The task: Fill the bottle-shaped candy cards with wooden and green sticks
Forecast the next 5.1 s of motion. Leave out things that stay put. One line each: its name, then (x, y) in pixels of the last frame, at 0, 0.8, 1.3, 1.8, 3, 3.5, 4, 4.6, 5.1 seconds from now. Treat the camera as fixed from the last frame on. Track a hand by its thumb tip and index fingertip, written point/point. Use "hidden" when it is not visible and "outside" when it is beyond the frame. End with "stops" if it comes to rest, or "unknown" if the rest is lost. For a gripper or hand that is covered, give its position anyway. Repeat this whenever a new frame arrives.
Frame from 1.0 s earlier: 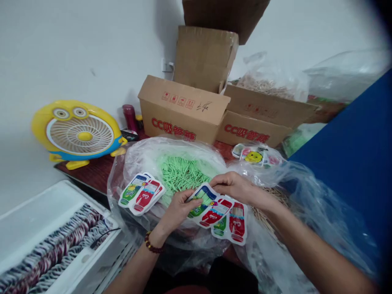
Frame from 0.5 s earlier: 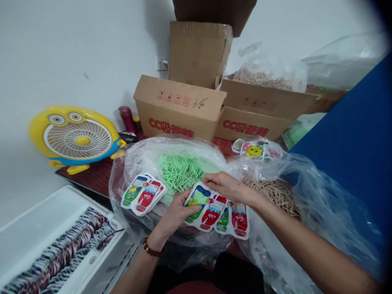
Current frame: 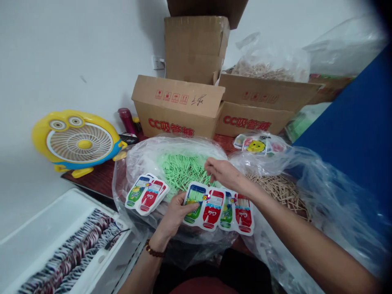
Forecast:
bottle-shaped candy card: (204, 207) (222, 208) (237, 224) (250, 233) (246, 235) (246, 235) (246, 234) (247, 236) (252, 235)
left hand: (200, 205)/(201, 197) (220, 202)/(217, 194) (242, 217)/(237, 213) (257, 231)/(253, 232) (256, 231)/(251, 232) (256, 230)/(252, 232) (256, 230)/(250, 230) (257, 231)/(253, 230) (261, 230)/(257, 228)
right hand: (208, 168)/(207, 172) (227, 196)/(228, 199) (241, 209)/(242, 211) (273, 208)/(272, 214) (270, 210)/(270, 209) (285, 203)/(280, 204) (287, 206)/(281, 205) (280, 206)/(280, 208) (296, 207)/(291, 204)

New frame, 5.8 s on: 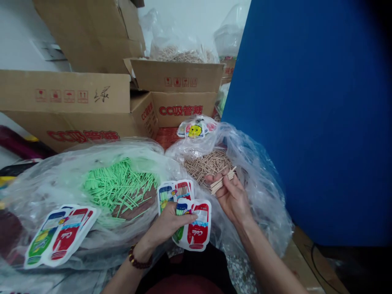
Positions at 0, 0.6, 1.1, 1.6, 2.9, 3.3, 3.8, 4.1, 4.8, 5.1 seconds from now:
bottle-shaped candy card: (192, 225) (193, 224) (193, 224) (190, 214) (178, 198) (175, 199) (172, 201) (172, 204) (167, 208) (164, 209)
bunch of wooden sticks: (222, 181) (210, 189) (211, 189) (203, 189) (187, 185) (183, 187) (180, 189) (180, 189) hidden hidden
left hand: (197, 216)/(197, 214) (198, 217)/(199, 212) (197, 218)/(199, 215) (197, 207)/(198, 201) (182, 190)/(179, 185) (182, 192)/(181, 189) (177, 192)/(179, 190) (174, 193)/(175, 189) (134, 207)/(126, 193) (53, 229)/(43, 223)
right hand: (225, 175)/(225, 173) (213, 181)/(214, 179) (213, 181)/(214, 179) (201, 187)/(200, 188) (182, 194)/(182, 186) (182, 196)/(180, 185) (182, 199)/(183, 195) (180, 195)/(181, 193) (160, 194)/(162, 194) (132, 188)/(133, 189)

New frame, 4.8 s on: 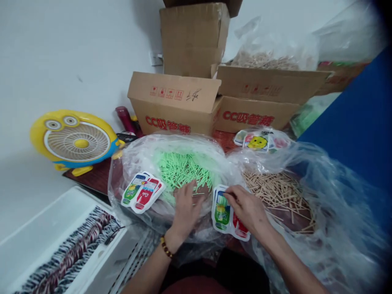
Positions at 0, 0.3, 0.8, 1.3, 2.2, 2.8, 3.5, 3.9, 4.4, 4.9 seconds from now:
bottle-shaped candy card: (141, 192) (144, 191) (143, 192) (138, 190) (163, 213) (165, 213) (167, 217) (168, 218) (174, 227) (172, 227)
bunch of green sticks: hidden hidden hidden hidden hidden (183, 178) (189, 181) (191, 184) (192, 178) (193, 185)
left hand: (201, 196)/(196, 181) (142, 184)/(137, 178) (140, 183)/(135, 178) (136, 179)/(131, 175) (157, 200)/(161, 195) (160, 201)/(164, 197) (162, 203)/(166, 200) (164, 205)/(168, 202) (172, 212)/(174, 212) (170, 211)/(172, 211)
right hand: (227, 195)/(226, 196) (194, 177)/(193, 178) (186, 171)/(185, 171) (186, 177)/(179, 175) (181, 169)/(178, 169) (180, 181)/(179, 179) (186, 184)/(185, 181) (187, 184)/(185, 185) (188, 182)/(191, 184) (189, 185)/(188, 188)

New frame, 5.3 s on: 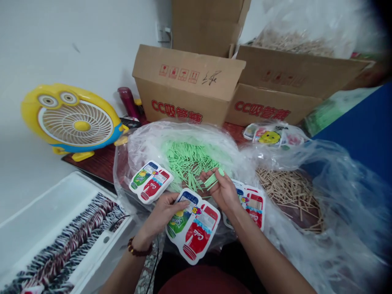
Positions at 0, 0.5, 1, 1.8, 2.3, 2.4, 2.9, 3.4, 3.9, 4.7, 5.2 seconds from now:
bottle-shaped candy card: (193, 225) (197, 223) (208, 232) (206, 226) (201, 214) (200, 213) (198, 203) (198, 197) (212, 201) (248, 198) (265, 206)
bunch of green sticks: (214, 178) (223, 179) (223, 186) (219, 186) (199, 184) (194, 188) (189, 194) (189, 189) (203, 190) (237, 188) (254, 193)
left hand: (190, 203)/(191, 205) (195, 203)/(197, 207) (207, 203)/(207, 210) (209, 199)/(209, 201) (196, 192)/(200, 191) (195, 191)/(199, 190) (190, 188)/(195, 187) (187, 183)/(192, 188) (200, 181)/(203, 186) (246, 199)/(243, 190) (262, 204)/(258, 197)
right hand: (216, 170)/(215, 171) (224, 171)/(222, 170) (229, 176)/(226, 175) (215, 183)/(212, 183) (203, 171)/(195, 171) (198, 173)/(190, 174) (199, 165)/(200, 170) (199, 176)/(190, 174) (209, 183)/(205, 184) (254, 186)/(248, 186) (273, 192)/(271, 197)

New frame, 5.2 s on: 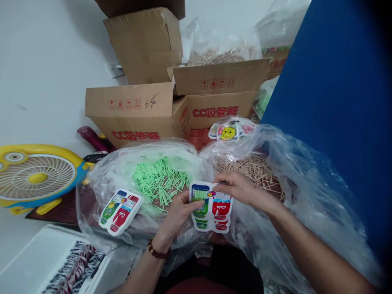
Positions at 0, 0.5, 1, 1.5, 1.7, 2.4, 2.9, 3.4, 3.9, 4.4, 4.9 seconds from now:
bottle-shaped candy card: (211, 203) (211, 206) (210, 215) (217, 222) (216, 223) (204, 221) (203, 221) (203, 221) (202, 222) (204, 224) (207, 224)
left hand: (205, 202)/(206, 196) (206, 204)/(206, 197) (215, 208)/(213, 202) (220, 213)/(221, 212) (218, 214)/(218, 213) (207, 211)/(207, 212) (206, 211)/(206, 210) (205, 211)/(205, 210) (204, 211)/(205, 210) (207, 213)/(208, 212) (210, 214)/(210, 213)
right hand: (215, 188)/(216, 193) (214, 193)/(216, 197) (213, 199)/(215, 204) (219, 206)/(222, 208) (226, 200)/(228, 205) (236, 184)/(232, 182) (240, 173)/(238, 175) (241, 175)/(234, 171) (242, 171)/(237, 171) (251, 180)/(251, 182) (251, 180)/(253, 182)

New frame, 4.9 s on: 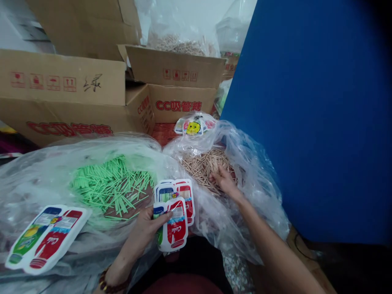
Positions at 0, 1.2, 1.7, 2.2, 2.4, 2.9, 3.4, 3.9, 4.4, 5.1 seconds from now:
bottle-shaped candy card: (170, 225) (172, 225) (187, 225) (180, 229) (177, 228) (179, 228) (184, 229) (199, 232) (200, 230) (195, 214)
bunch of wooden sticks: (217, 170) (219, 179) (234, 172) (223, 179) (220, 181) (227, 177) (222, 180) (225, 182) (217, 190) (210, 189)
left hand: (173, 213)/(174, 212) (174, 215)/(175, 213) (191, 214)/(192, 213) (184, 215)/(185, 213) (182, 216)/(183, 213) (183, 215)/(184, 213) (189, 216)/(191, 214) (202, 219)/(203, 219) (202, 217)/(203, 214) (202, 207)/(202, 202)
right hand: (213, 172)/(214, 174) (217, 179)/(215, 183) (229, 169)/(224, 172) unknown

